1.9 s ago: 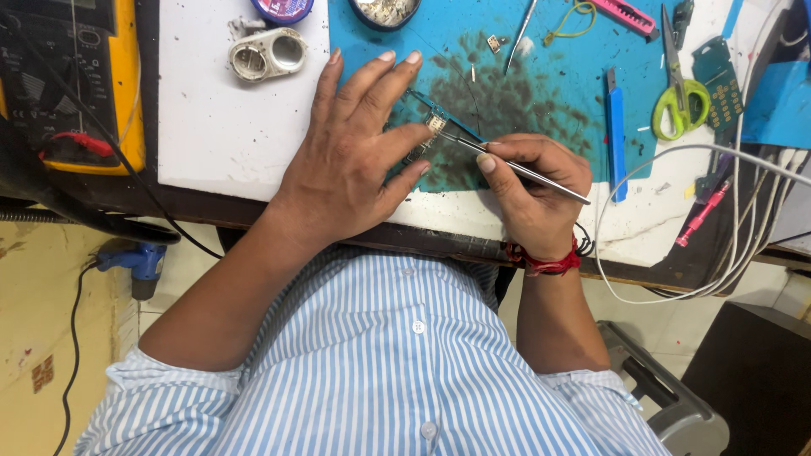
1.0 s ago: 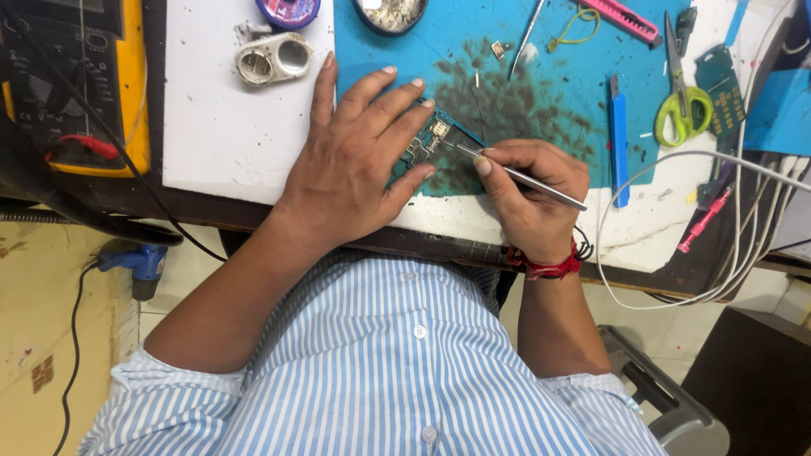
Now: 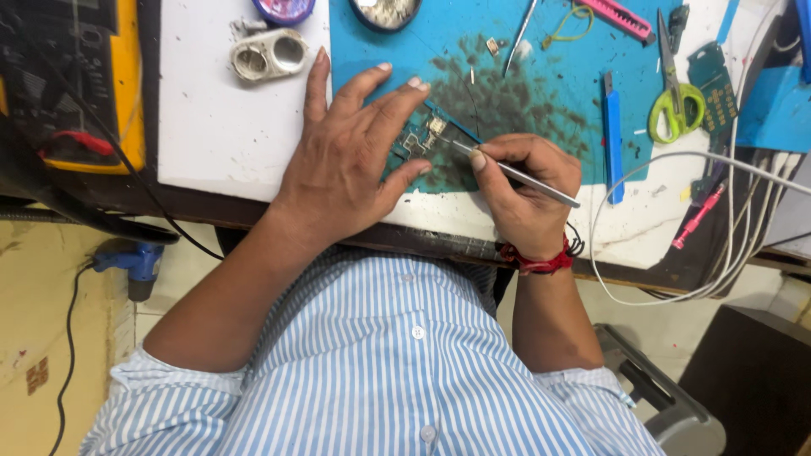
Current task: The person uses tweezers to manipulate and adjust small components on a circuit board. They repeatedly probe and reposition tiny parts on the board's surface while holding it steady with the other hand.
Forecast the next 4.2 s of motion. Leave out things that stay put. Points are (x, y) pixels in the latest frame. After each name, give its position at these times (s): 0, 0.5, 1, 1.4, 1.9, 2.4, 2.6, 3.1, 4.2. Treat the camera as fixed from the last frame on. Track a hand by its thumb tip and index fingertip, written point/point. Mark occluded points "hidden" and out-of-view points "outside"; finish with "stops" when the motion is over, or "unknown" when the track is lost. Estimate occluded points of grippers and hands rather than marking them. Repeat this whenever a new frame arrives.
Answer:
straight metal tweezers: (512, 172) (516, 171) (507, 174) (501, 175) (502, 176) (504, 181) (514, 181) (493, 182) (488, 181)
right hand: (477, 155)/(485, 151) (485, 156)/(495, 153) (475, 162)/(485, 155) (466, 162)/(476, 155) (469, 157)/(478, 152) (474, 161)/(483, 159) (485, 160)/(495, 162) (459, 164)/(471, 160) (453, 164)/(464, 159)

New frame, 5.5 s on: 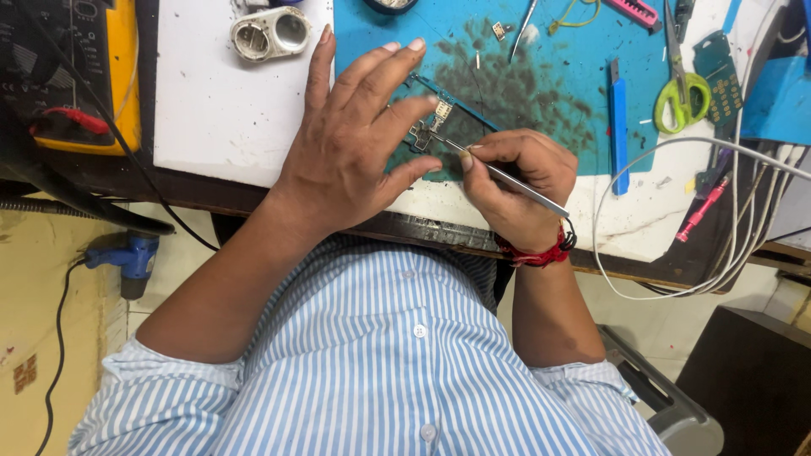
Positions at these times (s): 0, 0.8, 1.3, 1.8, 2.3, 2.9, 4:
straight metal tweezers: (501, 175) (497, 176) (495, 180) (509, 182) (495, 174) (481, 182) (508, 174)
left hand: (433, 166)/(423, 104) (428, 161)/(413, 122) (431, 161)/(418, 90) stops
right hand: (467, 155)/(479, 153) (462, 157)/(474, 155) (467, 162)/(482, 160) (482, 162)/(493, 162) (463, 160)/(476, 153) (458, 171)/(466, 164) (481, 160)/(492, 155)

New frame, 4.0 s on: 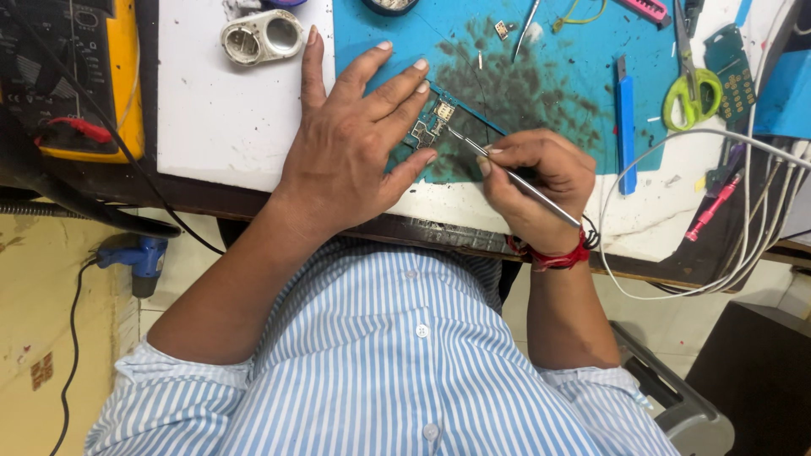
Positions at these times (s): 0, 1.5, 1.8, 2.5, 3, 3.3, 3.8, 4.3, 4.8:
straight metal tweezers: (513, 176) (513, 171) (511, 166) (504, 169) stops
right hand: (487, 162)/(497, 157) (484, 158)/(494, 150) (479, 155)/(488, 145) (471, 160)/(480, 146) (470, 166)/(481, 154) (471, 165)/(480, 156) (471, 167)/(481, 160) (474, 162)/(485, 156) (471, 162)/(484, 152)

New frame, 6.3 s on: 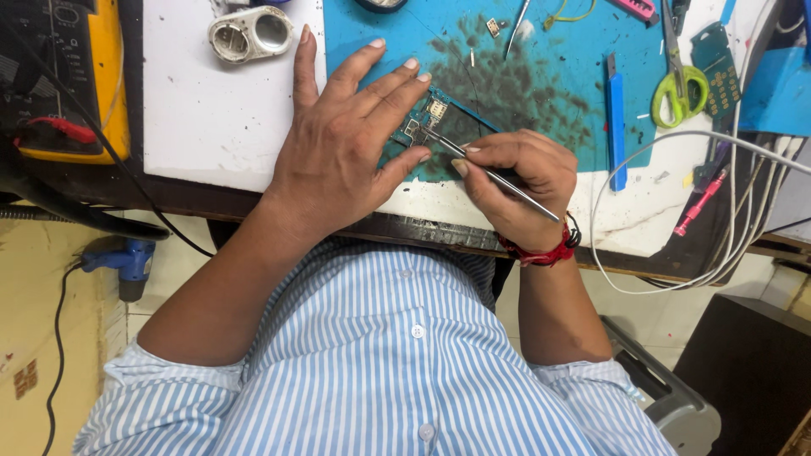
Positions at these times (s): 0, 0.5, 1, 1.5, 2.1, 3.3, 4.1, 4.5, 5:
straight metal tweezers: (490, 174) (488, 181) (500, 181) (494, 176) (502, 182) (501, 187) (511, 182) (508, 174) (512, 161)
right hand: (461, 165)/(474, 156) (464, 169)/(473, 164) (474, 166)/(486, 163) (464, 164)/(475, 155) (473, 164)/(488, 164) (466, 171)/(481, 168) (473, 164)/(487, 161) (480, 156)/(491, 153) (484, 143)/(496, 138)

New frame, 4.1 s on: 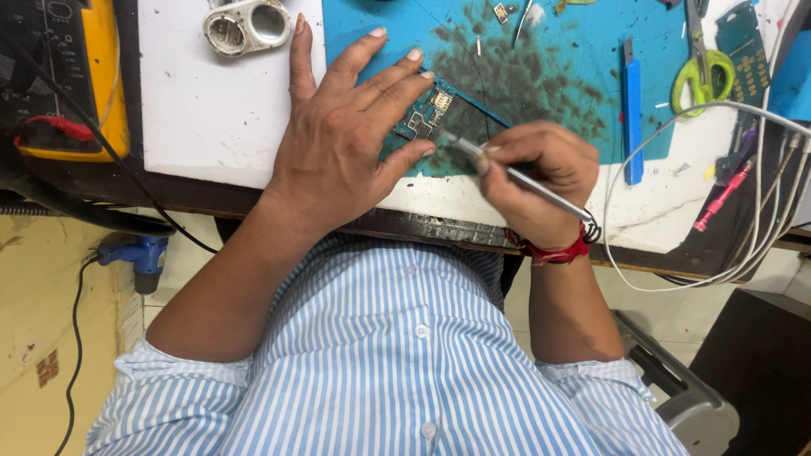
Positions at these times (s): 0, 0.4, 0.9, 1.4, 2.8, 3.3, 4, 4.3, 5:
straight metal tweezers: (518, 177) (515, 169) (519, 156) (512, 153) (506, 181) (544, 159) (500, 175) (501, 173) (532, 149)
left hand: (433, 152)/(425, 79) (433, 155)/(426, 85) (435, 154)/(427, 84) (435, 153)/(431, 83) (423, 150)/(425, 134) (432, 150)/(395, 148) (421, 138)/(412, 127) (420, 142)/(410, 135) (438, 161)/(425, 108)
right hand: (478, 159)/(493, 156) (486, 151)/(498, 147) (490, 137)/(503, 132) (485, 138)/(496, 128) (471, 172)/(485, 164) (521, 153)/(539, 131) (468, 168)/(478, 145) (467, 166)/(474, 148) (505, 128)/(515, 119)

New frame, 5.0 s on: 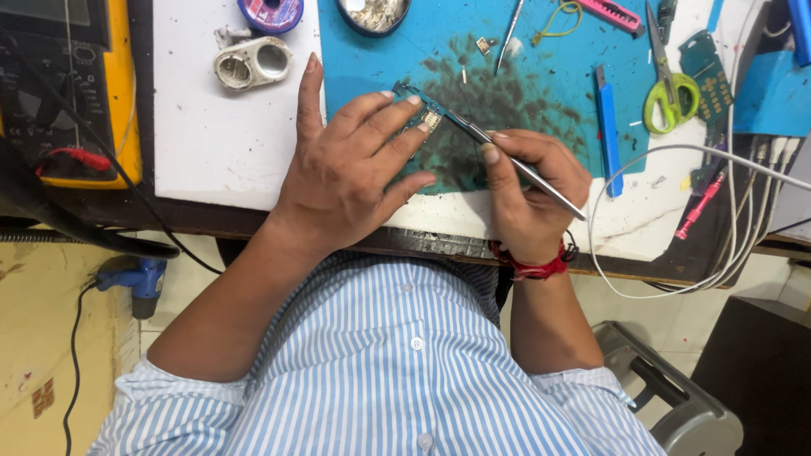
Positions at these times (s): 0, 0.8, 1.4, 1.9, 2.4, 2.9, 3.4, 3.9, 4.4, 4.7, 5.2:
straight metal tweezers: (517, 165) (498, 162) (498, 161) (500, 166) (510, 162) (505, 165) (511, 165) (498, 169) (509, 171) (502, 169) (493, 161)
left hand: (431, 177)/(417, 129) (424, 171)/(416, 129) (420, 164)/(419, 130) stops
right hand: (491, 146)/(500, 138) (461, 143)/(471, 132) (466, 145)/(475, 136) (466, 142)/(474, 136) (486, 143)/(493, 137) (472, 143)/(480, 136) (481, 141)/(490, 136) (474, 149)/(483, 146) (478, 143)/(485, 141) (472, 144)/(479, 143) (467, 143)/(474, 134)

